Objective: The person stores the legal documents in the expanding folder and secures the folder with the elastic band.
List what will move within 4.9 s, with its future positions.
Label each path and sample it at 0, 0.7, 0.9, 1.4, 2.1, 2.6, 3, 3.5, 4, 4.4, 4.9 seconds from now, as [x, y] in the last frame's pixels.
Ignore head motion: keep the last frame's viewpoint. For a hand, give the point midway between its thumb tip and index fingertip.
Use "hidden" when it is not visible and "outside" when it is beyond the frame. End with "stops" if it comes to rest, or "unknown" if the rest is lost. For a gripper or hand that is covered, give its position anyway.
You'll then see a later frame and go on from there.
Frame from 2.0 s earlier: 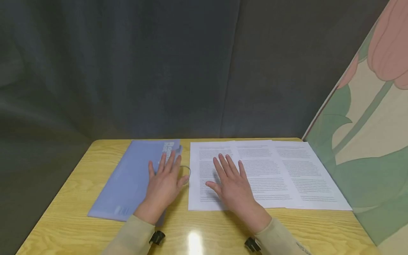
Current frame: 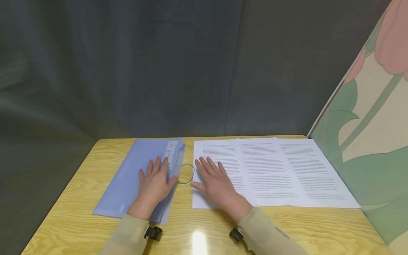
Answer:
blue plastic expanding folder: [143, 177] [143, 177] [143, 177] [143, 177] [143, 178] [144, 178] [147, 177] [154, 178] [159, 177] stops
left hand: [175, 167] [176, 169] [175, 170] [173, 171] [170, 173] [168, 172] [164, 170] [158, 164] stops
right hand: [198, 172] [191, 174] [191, 175] [191, 179] unknown

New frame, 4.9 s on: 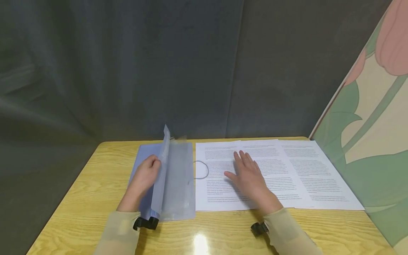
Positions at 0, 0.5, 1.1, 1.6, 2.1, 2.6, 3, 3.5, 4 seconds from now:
white printed document: [223, 174] [223, 174] [223, 174] [224, 174] [223, 175] [223, 175] [222, 174] [224, 173] [228, 167]
right hand: [235, 163] [244, 165] [246, 170] [247, 171] [247, 172] [249, 169] [250, 165] [249, 156] [254, 150]

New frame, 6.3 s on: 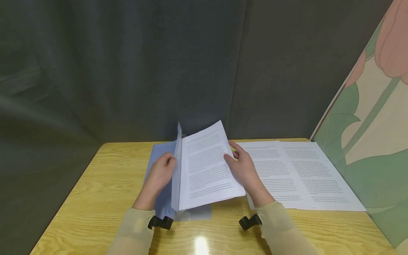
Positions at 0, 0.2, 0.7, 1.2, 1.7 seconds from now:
white printed document: [207, 166] [203, 167] [198, 168] [195, 170] [193, 170]
left hand: [177, 161] [177, 161] [184, 161] [189, 160] [188, 159]
right hand: [232, 147] [229, 148] [223, 151] stops

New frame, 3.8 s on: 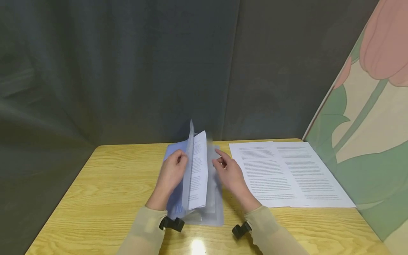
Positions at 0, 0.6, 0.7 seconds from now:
right hand: [219, 155] [243, 155] [245, 155]

